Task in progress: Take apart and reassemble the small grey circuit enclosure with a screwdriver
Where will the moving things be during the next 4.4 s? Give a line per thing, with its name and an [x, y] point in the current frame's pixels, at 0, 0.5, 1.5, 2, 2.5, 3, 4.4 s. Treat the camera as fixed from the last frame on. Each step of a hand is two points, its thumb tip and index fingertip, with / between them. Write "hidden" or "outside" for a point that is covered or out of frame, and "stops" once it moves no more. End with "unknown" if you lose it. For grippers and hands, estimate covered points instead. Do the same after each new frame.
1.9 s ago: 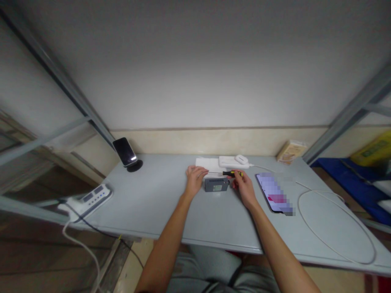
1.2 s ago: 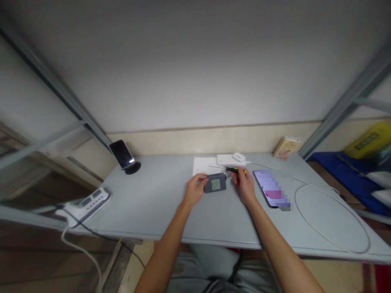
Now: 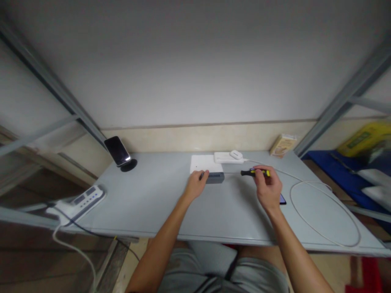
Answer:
black and yellow screwdriver: [245, 173] [239, 163] [237, 156] [239, 160] [235, 164] [235, 164] [225, 164]
left hand: [208, 170]/[207, 180] [209, 169]/[209, 178] [209, 169]/[209, 178] [215, 175]/[214, 168] [219, 173]/[220, 172] [212, 171]/[215, 169] [205, 172]/[210, 171]
right hand: [256, 169]/[253, 168] [240, 158]/[238, 157] [246, 143]/[241, 150] [249, 147]/[244, 153] [248, 152]/[241, 157] [248, 153]/[241, 157] [236, 157]/[230, 159]

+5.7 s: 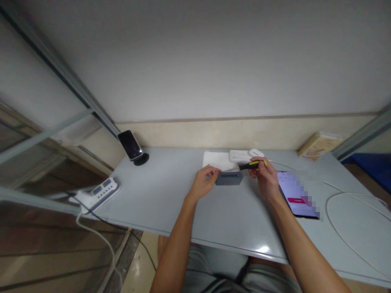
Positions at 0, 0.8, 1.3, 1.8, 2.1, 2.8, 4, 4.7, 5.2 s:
black and yellow screwdriver: [243, 167] [242, 167] [241, 168] [243, 165] [239, 162] [226, 166] [231, 167] [232, 167] [244, 166]
left hand: [217, 171]/[222, 173] [217, 172]/[221, 173] [217, 172]/[220, 173] [220, 174]/[222, 174] [219, 171]/[221, 173] [202, 166]/[205, 167] [211, 169]/[212, 169] [211, 170]/[213, 169] [215, 170]/[214, 164]
right hand: [259, 161]/[252, 161] [259, 162]/[251, 162] [258, 164]/[250, 163] [263, 158]/[256, 159] [251, 159]/[245, 157] [234, 166]/[230, 162] [245, 162]/[237, 161] [246, 162]/[238, 161] [258, 160]/[251, 161]

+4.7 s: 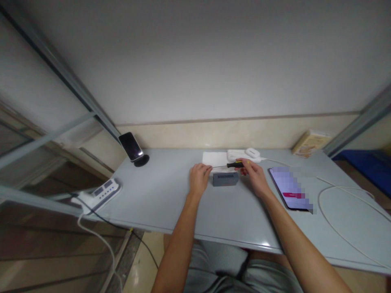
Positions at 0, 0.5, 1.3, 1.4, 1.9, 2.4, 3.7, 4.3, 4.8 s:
black and yellow screwdriver: [230, 165] [241, 163] [261, 167] [260, 167] [261, 168] [260, 170] [263, 175] [261, 175] [258, 174]
left hand: [211, 168]/[212, 168] [214, 169]/[213, 163] [227, 178]/[230, 172] [229, 179]/[232, 173] stops
right hand: [243, 159]/[235, 160] [253, 156]/[247, 158] [273, 156]/[266, 160] [273, 156]/[266, 160] [274, 158]/[267, 161] [274, 161]/[267, 164] [282, 171]/[271, 171] [279, 169]/[268, 171] [276, 170]/[265, 171]

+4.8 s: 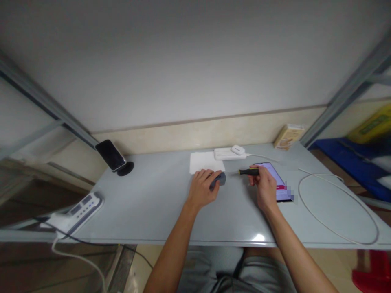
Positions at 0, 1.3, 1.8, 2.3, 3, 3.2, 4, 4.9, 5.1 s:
small grey circuit enclosure: [218, 180] [219, 181] [218, 180] [205, 176] [195, 183] [205, 190] stops
black and yellow screwdriver: [244, 172] [253, 176] [252, 175] [241, 178] [227, 178] stops
left hand: [218, 181]/[221, 173] [220, 183]/[223, 174] [219, 183]/[222, 173] [206, 168]/[208, 166] [193, 174]/[195, 172] [202, 180]/[207, 178] [203, 173]/[205, 171] [195, 165]/[198, 165] [201, 179]/[201, 172]
right hand: [260, 166]/[250, 167] [273, 170]/[261, 172] [272, 170]/[261, 171] [256, 169]/[247, 172] [239, 176]/[233, 174] [243, 173]/[235, 172] [241, 173]/[234, 173] [243, 172]/[236, 174] [244, 172]/[237, 175]

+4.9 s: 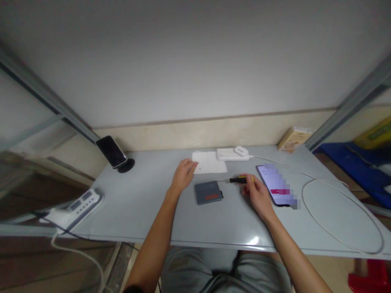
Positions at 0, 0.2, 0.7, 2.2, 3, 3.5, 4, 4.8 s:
small grey circuit enclosure: [208, 192] [208, 192] [198, 195] [198, 193] [198, 193] [198, 193] [199, 199] [211, 182]
black and yellow screwdriver: [232, 180] [231, 180] [233, 184] [227, 179] [229, 179] [230, 179] [235, 180] [243, 184]
left hand: [196, 165]/[199, 165] [202, 179]/[202, 173] [193, 186]/[199, 180] [200, 172]/[202, 174] [197, 174]/[198, 178] [192, 164]/[196, 164] [195, 205]/[195, 189] [207, 186]/[209, 180]
right hand: [246, 174]/[238, 176] [246, 175]/[239, 177] [248, 175]/[240, 179] [240, 179]/[232, 176] [242, 178]/[234, 176] [244, 177]/[236, 176] [250, 174]/[241, 175] [257, 174]/[249, 178]

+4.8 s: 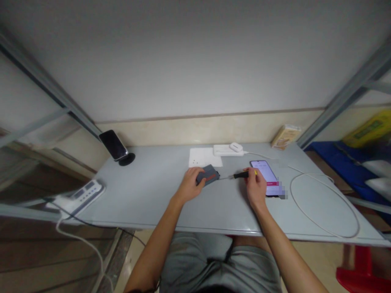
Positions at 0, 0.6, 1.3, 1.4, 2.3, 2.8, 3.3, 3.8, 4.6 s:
black and yellow screwdriver: [236, 176] [237, 175] [238, 177] [237, 177] [237, 177] [235, 176] [237, 176] [238, 174] [226, 184]
left hand: [203, 178]/[205, 173] [204, 179]/[206, 174] [203, 178]/[206, 174] [203, 178]/[206, 174] [207, 182]/[210, 178] [213, 184]/[215, 180] [198, 167]/[200, 166] [194, 158]/[198, 159] [203, 164]/[203, 165]
right hand: [249, 167]/[243, 171] [251, 166]/[244, 171] [252, 166]/[244, 172] [250, 166]/[243, 171] [251, 167]/[244, 172] [249, 167]/[242, 171] [252, 166]/[244, 170] [256, 166]/[247, 170] [232, 163]/[226, 174]

